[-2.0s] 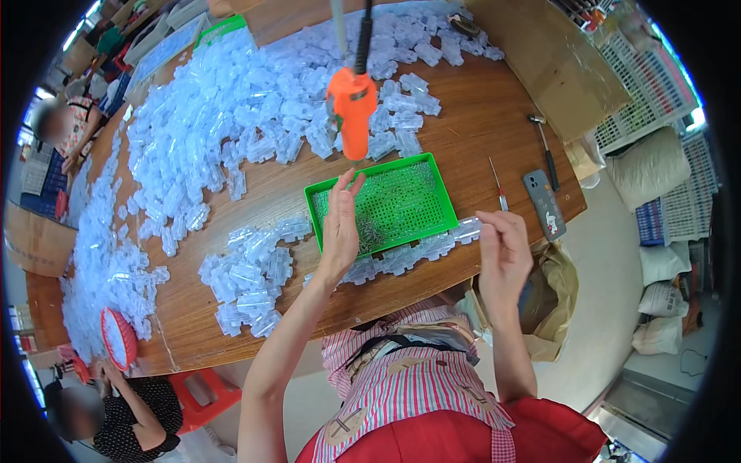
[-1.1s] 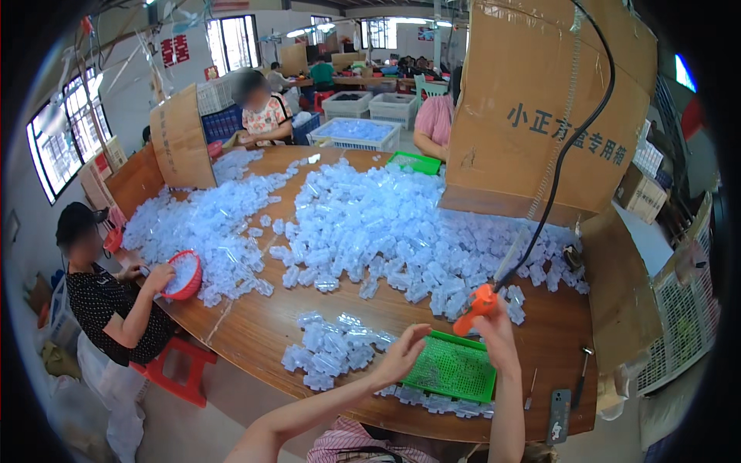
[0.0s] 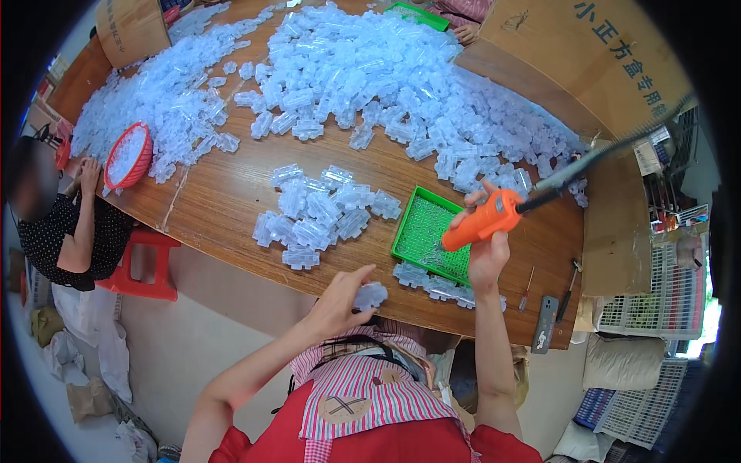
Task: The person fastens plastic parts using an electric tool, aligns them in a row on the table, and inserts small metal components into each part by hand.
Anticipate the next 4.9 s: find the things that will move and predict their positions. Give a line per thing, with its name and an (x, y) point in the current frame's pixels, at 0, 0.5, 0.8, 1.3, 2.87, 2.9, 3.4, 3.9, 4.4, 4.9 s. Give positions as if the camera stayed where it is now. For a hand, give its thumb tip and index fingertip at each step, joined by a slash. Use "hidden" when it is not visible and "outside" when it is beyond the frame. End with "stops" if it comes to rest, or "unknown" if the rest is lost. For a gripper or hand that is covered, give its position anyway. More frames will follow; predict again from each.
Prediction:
orange electric screwdriver: (483, 220) (450, 307) (442, 306) (435, 311) (452, 320) (449, 321) (433, 314) (416, 329) (439, 322) (423, 323)
clear plastic hinge part: (370, 296) (372, 308) (374, 310) (373, 313) (369, 317) (370, 318) (375, 318) (375, 317) (363, 319) (365, 319)
left hand: (368, 308)/(371, 265) (373, 320)/(368, 290) (379, 322)/(369, 295) (381, 322)/(366, 302) (366, 321)/(368, 316) (368, 322)/(370, 317) (374, 323)/(374, 321) (376, 325)/(374, 320) (370, 323)/(362, 313) (373, 322)/(365, 314)
right hand: (505, 227)/(485, 184) (442, 318)/(418, 286) (436, 317)/(409, 288) (422, 322)/(404, 295) (451, 339)/(419, 300) (448, 340)/(417, 301) (426, 329)/(401, 299) (395, 342)/(387, 308) (434, 336)/(403, 304) (409, 338)/(393, 308)

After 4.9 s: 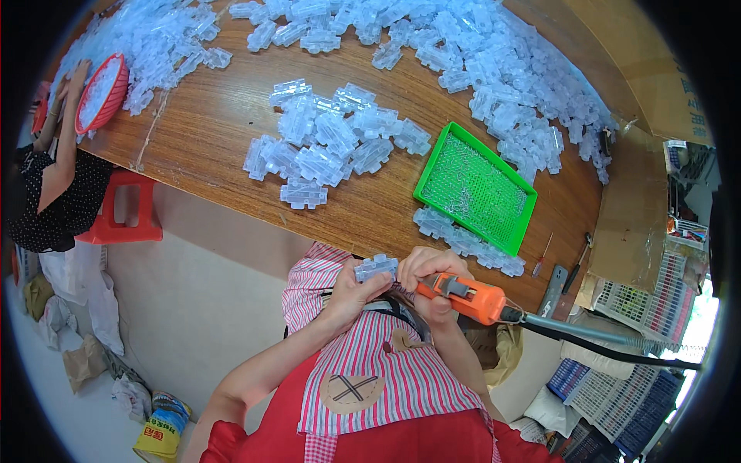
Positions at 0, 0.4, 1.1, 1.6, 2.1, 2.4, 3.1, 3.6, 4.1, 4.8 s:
orange electric screwdriver: (463, 296) (452, 299) (537, 274) (525, 288) (483, 294) (469, 297) (512, 291) (483, 293) (473, 285) (493, 285)
clear plastic hinge part: (376, 270) (375, 268) (378, 218) stops
clear plastic hinge part: (433, 223) (433, 223) (443, 228) (409, 273) (387, 274) (387, 273) (374, 277) (383, 274) (388, 270) (387, 269)
left hand: (383, 273)/(373, 261) (383, 271)/(379, 263) (423, 245)/(437, 214) (401, 287)/(402, 257) (390, 283)/(380, 260) (391, 282)/(379, 262) (391, 286)/(360, 266) (376, 265)/(375, 264) (389, 272)/(374, 269) (386, 270)/(371, 266)
right hand: (442, 311)/(420, 267) (427, 313)/(408, 265) (537, 281)/(508, 239) (523, 303)/(493, 253) (474, 311)/(439, 262) (448, 312)/(429, 269) (505, 312)/(471, 256) (468, 310)/(434, 262) (460, 301)/(429, 257) (482, 304)/(440, 254)

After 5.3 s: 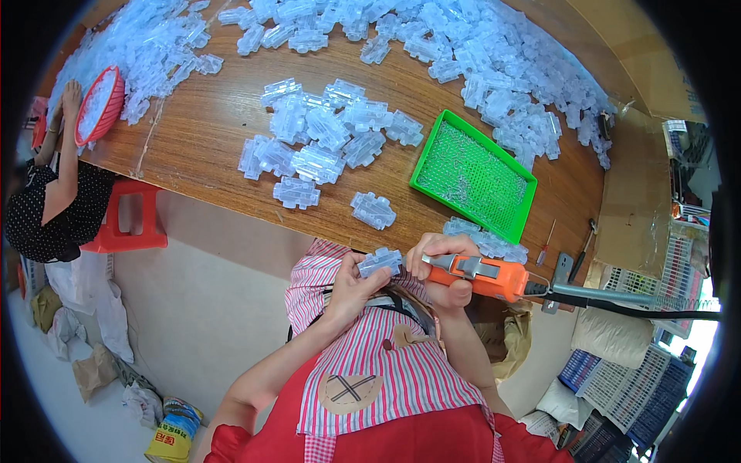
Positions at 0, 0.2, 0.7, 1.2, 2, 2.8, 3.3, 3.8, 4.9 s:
orange electric screwdriver: (477, 274) (469, 279) (455, 283) (562, 247) (598, 324) (546, 286) (484, 273) (459, 284) (472, 286)
clear plastic hinge part: (462, 229) (462, 229) (462, 229) (462, 229) (462, 229) (386, 279) (385, 270) stops
left hand: (384, 268)/(371, 260) (383, 269)/(370, 262) (383, 268)/(370, 261) (375, 261)/(379, 236) (484, 285)/(495, 270) (400, 289)/(381, 263) (383, 266)/(388, 267) (384, 268)/(387, 269) (383, 265)/(380, 265)
right hand: (464, 292)/(429, 248) (448, 297)/(423, 252) (427, 304)/(407, 252) (556, 248)/(530, 220) (598, 334)/(586, 292) (542, 303)/(509, 252) (475, 288)/(436, 244) (431, 300)/(415, 256) (459, 304)/(429, 259)

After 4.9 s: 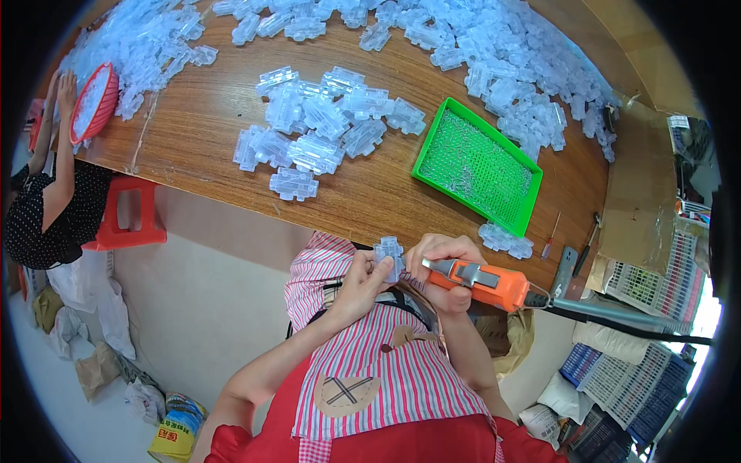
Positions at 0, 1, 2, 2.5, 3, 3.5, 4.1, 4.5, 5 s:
orange electric screwdriver: (478, 281) (492, 279) (498, 253) (591, 296) (575, 279) (521, 276) (479, 263) (461, 268) (496, 278)
clear plastic hinge part: (494, 237) (494, 237) (494, 237) (494, 237) (458, 243) (380, 264) (383, 257) stops
left hand: (385, 258)/(382, 258) (384, 257)/(368, 250) (404, 258)/(386, 253) (485, 262)/(493, 243) (445, 255)/(456, 223) (399, 281)/(372, 250) (384, 259)/(385, 258) (386, 260)/(382, 257) (384, 257)/(377, 252)
right hand: (465, 301)/(432, 252) (482, 297)/(442, 246) (467, 269)/(444, 243) (579, 288)/(569, 261) (577, 284)/(552, 248) (517, 301)/(473, 240) (470, 281)/(426, 233) (434, 285)/(409, 242) (483, 309)/(435, 248)

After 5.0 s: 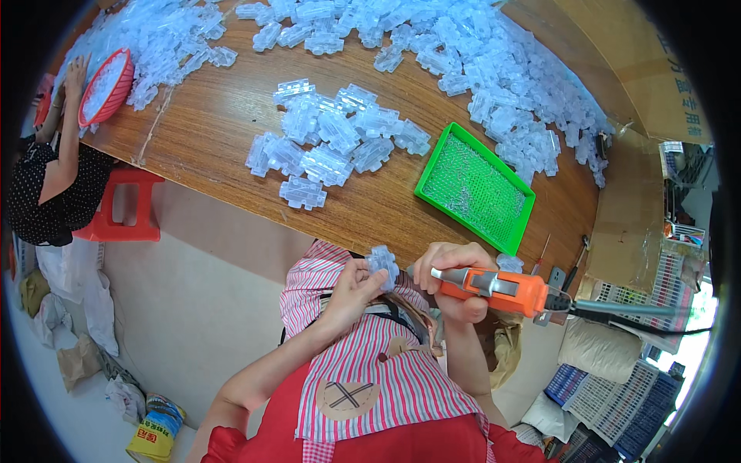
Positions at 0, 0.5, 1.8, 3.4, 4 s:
orange electric screwdriver: (493, 288) (471, 272) (467, 283) (553, 237) (572, 222)
clear plastic hinge part: (382, 266) (381, 262) (374, 264) (460, 319) hidden
left hand: (383, 270)/(375, 265) (380, 268)/(373, 266) (381, 268)/(370, 259) (451, 331)/(458, 307) (487, 274)/(505, 257)
right hand: (482, 315)/(438, 260) (460, 290)/(423, 248) (447, 301)/(420, 259) (542, 228)/(529, 220) (570, 219)/(573, 204)

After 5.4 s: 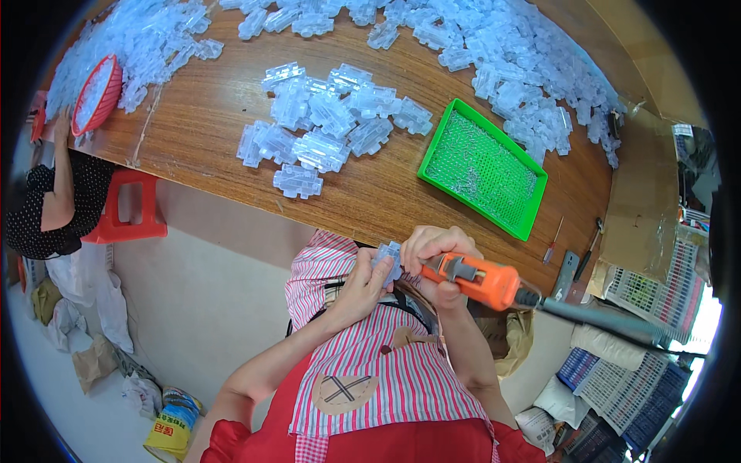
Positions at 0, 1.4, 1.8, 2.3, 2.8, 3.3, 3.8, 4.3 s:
orange electric screwdriver: (472, 278) (466, 270) (490, 265) (485, 276) (458, 283) (523, 180) (558, 117) (558, 117)
clear plastic hinge part: (388, 262) (384, 250) (383, 250) (381, 255) (377, 253) (409, 254) (495, 275) hidden
left hand: (387, 259)/(384, 262) (386, 260)/(376, 255) (382, 255)/(376, 252) (384, 259)/(371, 251) (382, 255)/(369, 250) (388, 245)/(402, 247) (474, 243)/(464, 268) (600, 371)/(584, 374)
right hand: (447, 299)/(422, 246) (444, 293)/(416, 243) (475, 297)/(432, 233) (469, 298)/(433, 247) (422, 300)/(407, 248) (501, 187)/(519, 157) (489, 280)/(501, 253) (490, 311)/(481, 300)

